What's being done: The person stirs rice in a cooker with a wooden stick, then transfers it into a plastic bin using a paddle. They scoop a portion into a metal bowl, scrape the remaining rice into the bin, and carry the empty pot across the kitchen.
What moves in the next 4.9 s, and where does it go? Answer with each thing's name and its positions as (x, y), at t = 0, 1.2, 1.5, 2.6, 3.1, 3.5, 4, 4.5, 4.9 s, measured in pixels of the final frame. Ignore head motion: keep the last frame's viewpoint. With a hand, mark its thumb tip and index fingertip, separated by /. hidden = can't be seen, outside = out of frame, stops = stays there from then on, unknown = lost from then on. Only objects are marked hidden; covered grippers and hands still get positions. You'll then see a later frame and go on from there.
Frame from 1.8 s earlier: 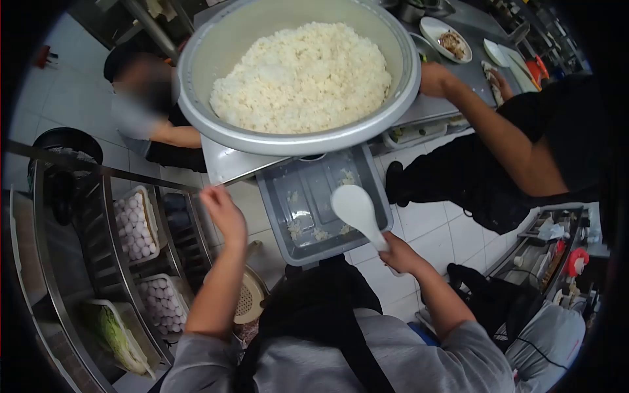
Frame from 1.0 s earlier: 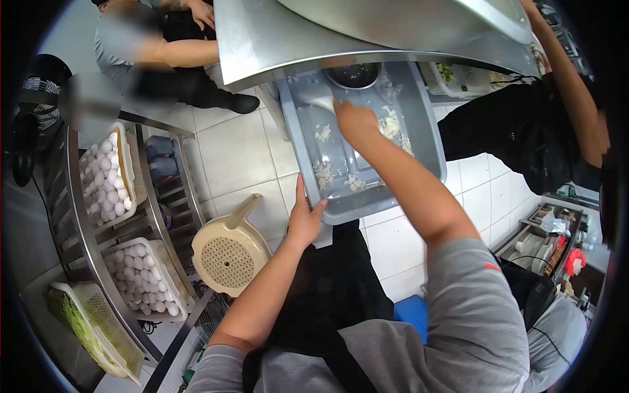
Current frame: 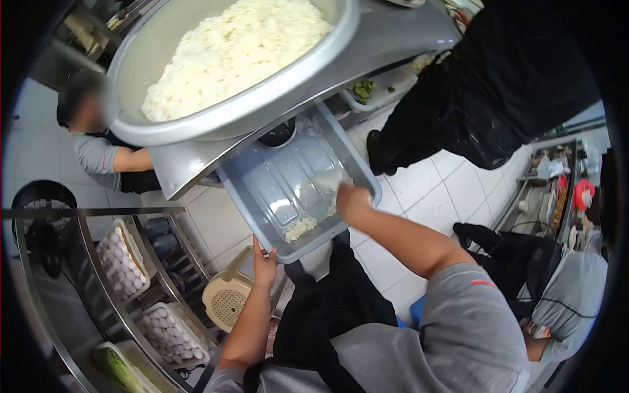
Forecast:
white rice paddle: (336, 185) (347, 179) (334, 179) (328, 199) (305, 218) (294, 189) (322, 202) (303, 208) (302, 220)
small metal bowl: (276, 133) (276, 133) (276, 133) (249, 204) (243, 215) (274, 193) (237, 207) (219, 233) (228, 242)
left hand: (276, 248)/(254, 232) (278, 247)/(256, 232) (277, 246)/(254, 232) (240, 223)/(228, 215) (229, 234)/(216, 224) (258, 202)/(251, 186) (224, 224)/(214, 211) (214, 251)/(203, 243) (223, 259)/(211, 252)
right hand: (345, 199)/(347, 194) (352, 204)/(355, 199) (351, 188)/(350, 187) (346, 196)/(343, 187) (324, 218)/(320, 209) (329, 189)/(325, 181) (348, 208)/(343, 201) (331, 201)/(316, 198) (321, 217)/(314, 206)

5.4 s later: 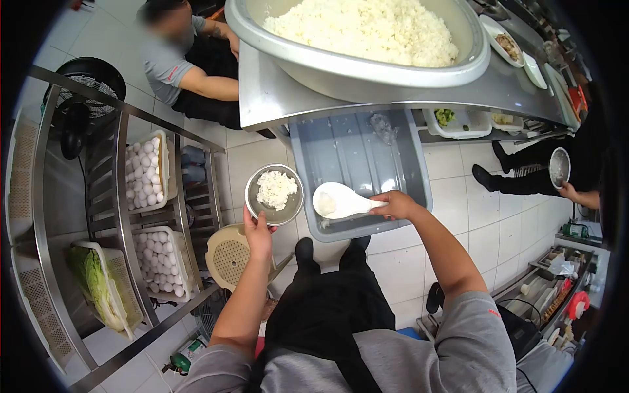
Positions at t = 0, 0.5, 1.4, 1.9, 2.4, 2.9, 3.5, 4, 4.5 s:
large metal rice pot: (359, 41) (359, 41) (360, 14) (352, 136) (316, 295) (328, 259) (391, 238) (394, 261) (396, 273)
white rice paddle: (348, 202) (374, 177) (486, 11) (523, 96) (400, 210) (386, 172) (462, 286) (478, 251) (448, 257)
small metal bowl: (274, 195) (347, 167) (327, 125) (327, 125) (327, 125) (327, 125) hidden hidden hidden
left hand: (262, 211)/(249, 199) (330, 178)/(315, 168) outside/(247, 3) (208, 204)/(208, 182) outside/(238, 374) (335, 363)/(317, 339) (456, 327)/(425, 317) (482, 324)/(458, 323) (493, 320)/(475, 321)
right hand: (373, 211)/(370, 201) (404, 218)/(402, 196) (482, 23)/(482, 35) (503, 142)/(495, 133) (403, 236)/(396, 236) (409, 188)/(408, 176) (471, 263)/(461, 262) (494, 211)/(481, 223) (460, 210)/(454, 213)

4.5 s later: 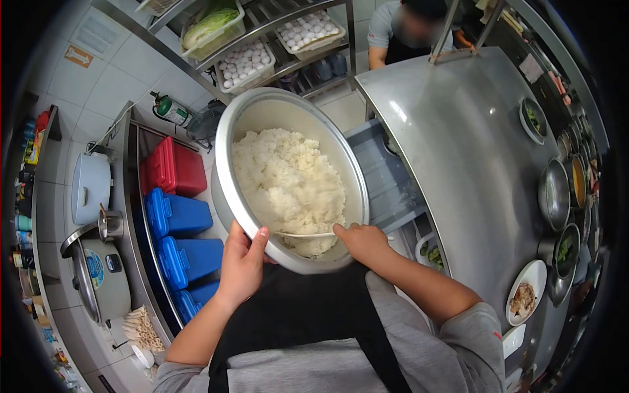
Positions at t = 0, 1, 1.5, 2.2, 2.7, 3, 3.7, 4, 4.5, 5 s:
large metal rice pot: (290, 180) (308, 184) (354, 173) (338, 175) (315, 182) (318, 177) (341, 174) (332, 163) (317, 158) (311, 158)
white rice paddle: (310, 235) (343, 241) (384, 213) (395, 237) (391, 211) (374, 209) (366, 188) (353, 223) (370, 104) (372, 108)
left hand: (265, 224)/(264, 215) (323, 228)/(316, 217) (347, 201)/(341, 192) (312, 188)/(311, 180) (303, 183)/(302, 171) (339, 198)/(339, 183) (353, 209)/(342, 196) (347, 198)/(338, 187) (339, 203)/(332, 191) (346, 201)/(340, 189)
right hand: (348, 236)/(344, 230) (374, 247)/(368, 241) (409, 227)/(405, 222) (401, 258)/(402, 251) (382, 222)/(387, 221) (370, 225)/(374, 224) (375, 212)/(380, 208) (380, 232)/(380, 231) (337, 109)/(337, 104) (347, 119)/(347, 118)

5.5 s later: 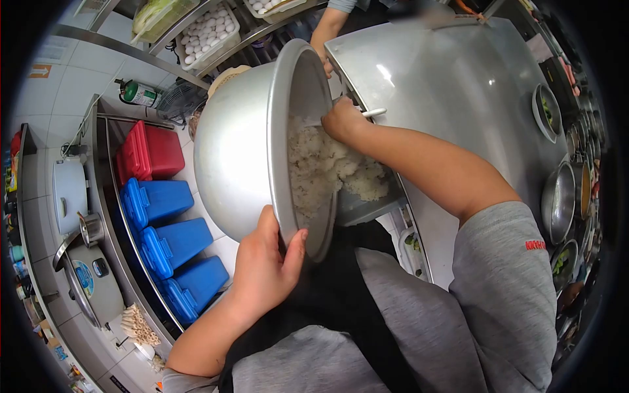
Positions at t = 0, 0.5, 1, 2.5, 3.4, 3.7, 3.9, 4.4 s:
large metal rice pot: (267, 153) (291, 141) (281, 136) (292, 131) (274, 146) (268, 145) (268, 147) (284, 136)
white rice paddle: (319, 120) (349, 101) (327, 118) (310, 198) (346, 186) (348, 185) (349, 182) (324, 122)
left hand: (304, 228)/(289, 222) (296, 233)/(289, 213) (291, 225)/(284, 207) (307, 224)/(297, 210) (299, 229)/(287, 216) (297, 229)/(283, 219) (298, 230)/(282, 222) (303, 236)/(299, 222)
right hand: (340, 122)/(339, 117) (311, 110)/(309, 101) (307, 134)/(296, 125) (300, 195)/(296, 182) (354, 189)/(328, 173) (368, 192)/(345, 173) (367, 199)/(350, 174) (303, 124)/(303, 114)

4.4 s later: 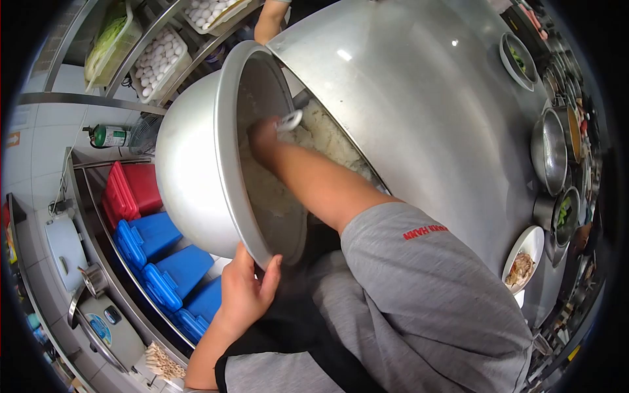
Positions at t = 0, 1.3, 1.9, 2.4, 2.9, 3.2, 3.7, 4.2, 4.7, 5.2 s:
large metal rice pot: (234, 157) (235, 149) (228, 153) (224, 154) (229, 148) (227, 148) (228, 147) (232, 146) (235, 145) (218, 152)
white rice paddle: (285, 124) (277, 101) (289, 114) (303, 153) (286, 146) (292, 165) (297, 177) (291, 178) (304, 166) (318, 179)
left hand: (277, 254)/(269, 241) (256, 266)/(249, 257) (261, 279)/(257, 270) (266, 273)/(259, 263) (278, 268)/(271, 254) (275, 269)/(266, 257) (276, 268)/(267, 262) (281, 268)/(273, 261) (280, 268)/(274, 255) (272, 269)/(264, 256)
right hand: (265, 132)/(263, 121) (234, 111)/(227, 98) (247, 121)/(242, 113) (292, 165)/(272, 145) (273, 164)/(258, 149) (309, 177)/(289, 147) (309, 184)/(285, 158) (296, 187)/(266, 158) (317, 184)/(292, 154) (337, 191)/(314, 168)

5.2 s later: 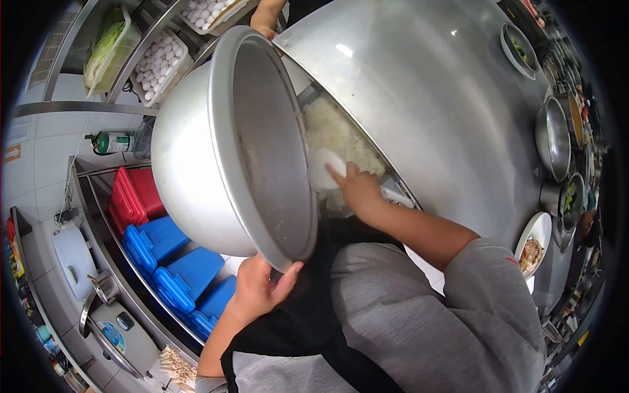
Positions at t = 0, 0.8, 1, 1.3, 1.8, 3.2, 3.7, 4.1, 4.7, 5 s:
large metal rice pot: (236, 149) (220, 152) (218, 154) (222, 156) (227, 154) (222, 152) (230, 150) (223, 153) (217, 160) (212, 165)
white rice paddle: (332, 173) (197, 118) (220, 199) (264, 219) (259, 200) (264, 214) (281, 182) (267, 213) (269, 190) (224, 223)
left hand: (297, 264)/(289, 252) (273, 287)/(259, 255) (271, 282)/(256, 256) (266, 277)/(252, 257) (267, 274)/(261, 260) (268, 278)/(262, 267) (269, 274)/(267, 266) (265, 275)/(258, 262) (257, 277)/(247, 263) (264, 295)/(252, 270)
right hand: (351, 184)/(328, 162) (222, 140)/(208, 116) (238, 198)/(200, 187) (271, 215)/(240, 216) (278, 199)/(241, 191) (279, 201)/(252, 184) (293, 182)/(275, 169) (280, 205)/(251, 210) (285, 178)/(257, 181) (252, 218)/(207, 209)

